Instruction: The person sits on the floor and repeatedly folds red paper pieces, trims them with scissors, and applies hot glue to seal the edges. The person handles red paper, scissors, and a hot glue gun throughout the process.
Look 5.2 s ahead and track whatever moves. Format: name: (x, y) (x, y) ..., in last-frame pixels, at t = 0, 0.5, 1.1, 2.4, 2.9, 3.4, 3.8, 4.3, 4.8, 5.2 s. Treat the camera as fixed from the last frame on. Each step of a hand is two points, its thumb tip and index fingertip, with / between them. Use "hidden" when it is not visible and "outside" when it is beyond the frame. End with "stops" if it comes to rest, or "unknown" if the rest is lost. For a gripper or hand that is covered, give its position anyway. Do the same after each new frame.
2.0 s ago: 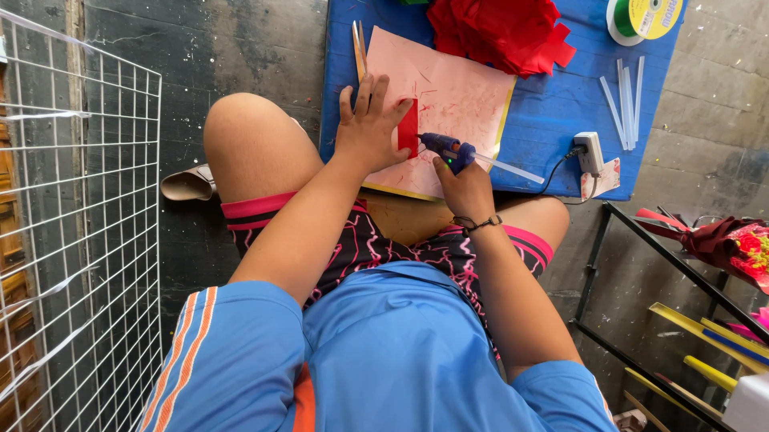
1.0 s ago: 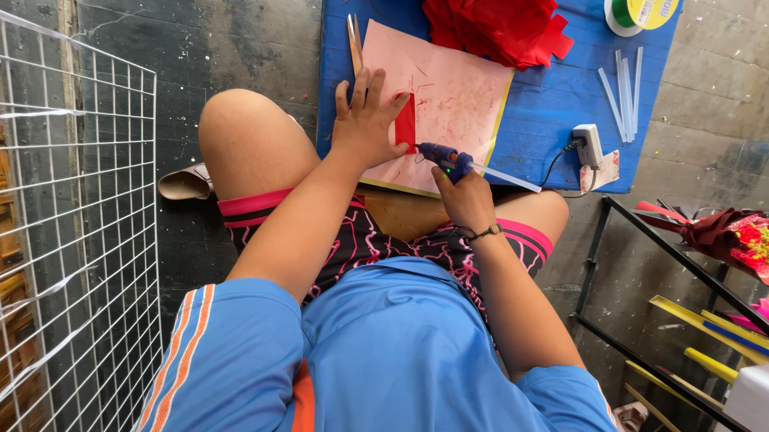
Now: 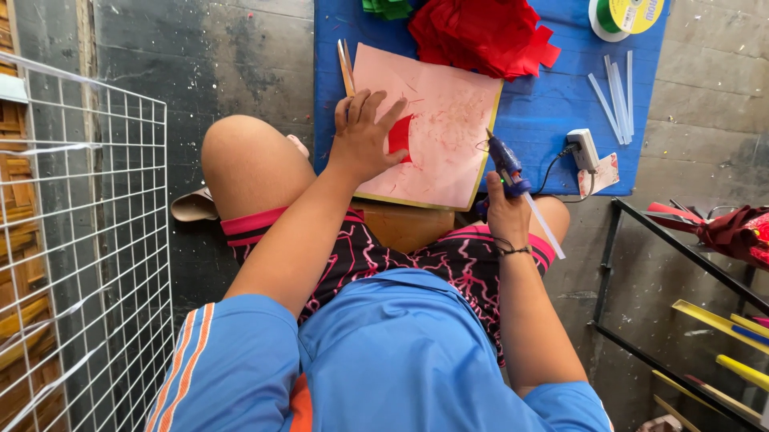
dark blue hot glue gun: (506, 162) (483, 151) stops
small red paper piece: (399, 138) (404, 150) (411, 174) (396, 166) (393, 168) (394, 168) (393, 168) (400, 165) stops
left hand: (403, 151)/(403, 103) (404, 135)/(403, 131) (413, 161)/(424, 134) (385, 158)/(395, 160) (387, 157)/(397, 159) (384, 158)/(397, 159) (379, 158)/(397, 162) (395, 163)/(400, 168) (391, 168)/(404, 165) (390, 168)/(403, 165)
right hand: (489, 173)/(490, 189) (464, 163)/(478, 172) (445, 232)/(453, 233) (417, 164)/(413, 158) (413, 170)/(411, 166) (413, 173)/(410, 167) (414, 171)/(408, 166) (413, 171)/(408, 168) (414, 178)/(408, 172) (428, 167)/(420, 158)

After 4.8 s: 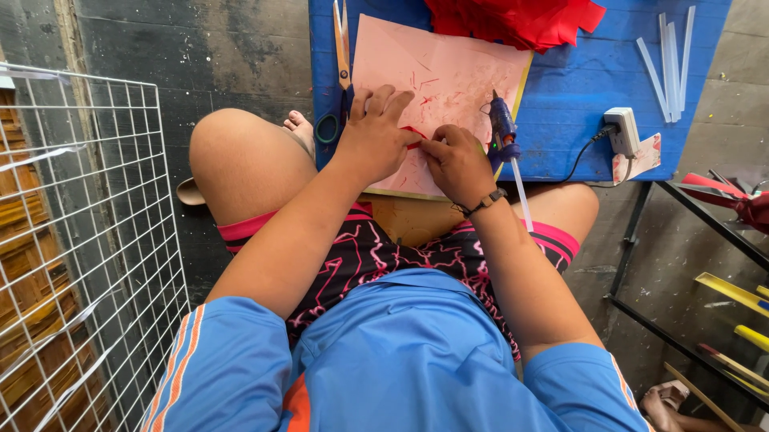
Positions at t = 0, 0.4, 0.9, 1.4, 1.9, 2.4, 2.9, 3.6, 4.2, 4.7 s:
right hand: (428, 152)/(421, 145) (444, 141)/(435, 130) (437, 153)/(430, 143) (439, 151)/(431, 144) (447, 146)/(437, 138) (443, 150)/(435, 139) (438, 151)/(428, 139) (436, 149)/(427, 138) stops

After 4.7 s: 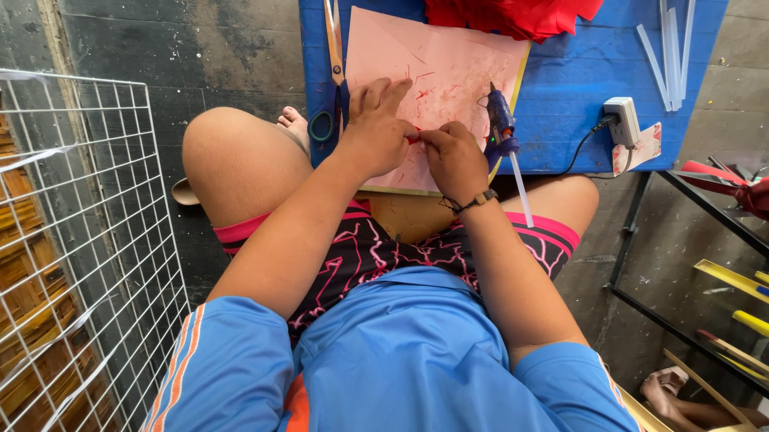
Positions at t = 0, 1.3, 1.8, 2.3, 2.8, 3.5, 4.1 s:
small red paper piece: (413, 137) (405, 136) (407, 140) (407, 139) (408, 138) (415, 137) (412, 158)
left hand: (406, 135)/(415, 144) (386, 134)/(403, 135) (396, 133)/(415, 138) (398, 133)/(413, 133) (397, 133)/(416, 134) (401, 131)/(417, 132) (422, 145)/(420, 145)
right hand: (428, 142)/(421, 135) (424, 136)/(421, 133) (420, 135)/(424, 133) (421, 135)/(422, 135) (421, 137)/(424, 137) (445, 184)/(435, 178) (458, 184)/(450, 175)

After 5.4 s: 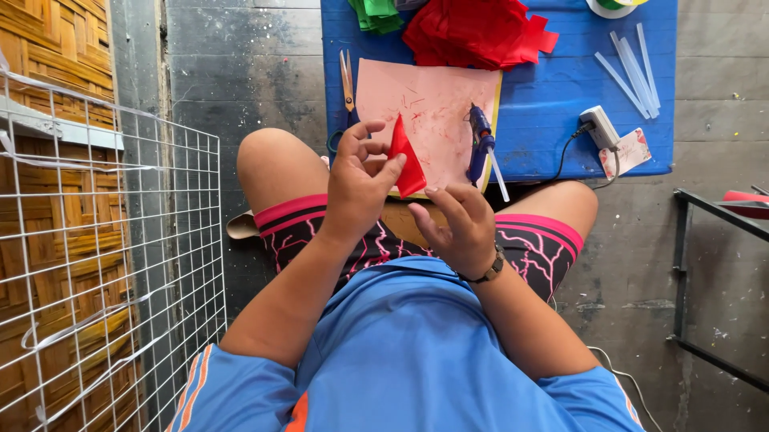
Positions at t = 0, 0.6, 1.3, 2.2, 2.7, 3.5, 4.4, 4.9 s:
small red paper piece: (406, 161) (414, 164) (418, 164) (418, 164) (423, 163) (424, 153) (413, 151) (422, 149)
left hand: (403, 159)/(382, 124) (412, 167)/(390, 129) (415, 172)/(398, 137) (424, 182)/(398, 133) (430, 183)/(407, 133) (436, 186)/(416, 132) (427, 171)/(404, 131) (431, 168)/(413, 132)
right hand: (413, 201)/(426, 185) (423, 195)/(429, 191) (428, 183)/(438, 178) (457, 186)/(443, 188) (434, 189)/(437, 188) (433, 189)/(435, 191) (451, 188)/(461, 162) (439, 185)/(440, 182)

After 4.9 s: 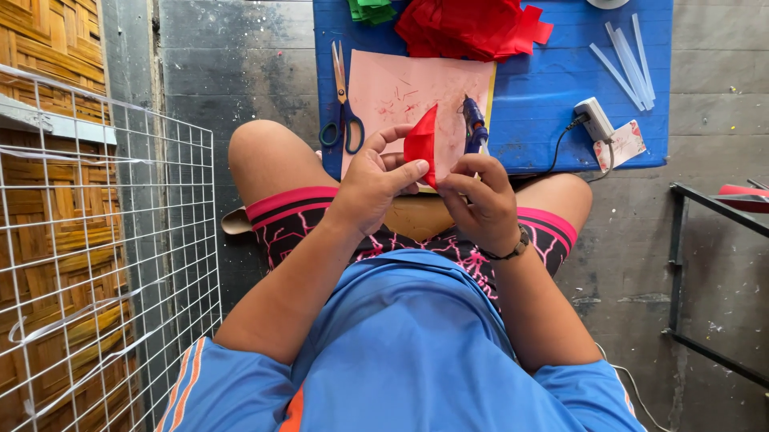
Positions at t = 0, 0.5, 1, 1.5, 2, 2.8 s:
small red paper piece: (421, 145) (426, 148) (436, 148) (443, 153) (441, 158) (432, 160)
left hand: (429, 164)/(412, 128) (426, 164)/(412, 130) (435, 170)/(422, 126) (434, 173)/(433, 126) (432, 178)/(433, 132) (437, 179)/(442, 167)
right hand: (437, 181)/(439, 178) (435, 179)/(441, 176) (436, 172)/(448, 173) (432, 176)/(446, 177) (454, 176)/(460, 174) (451, 153)/(457, 149)

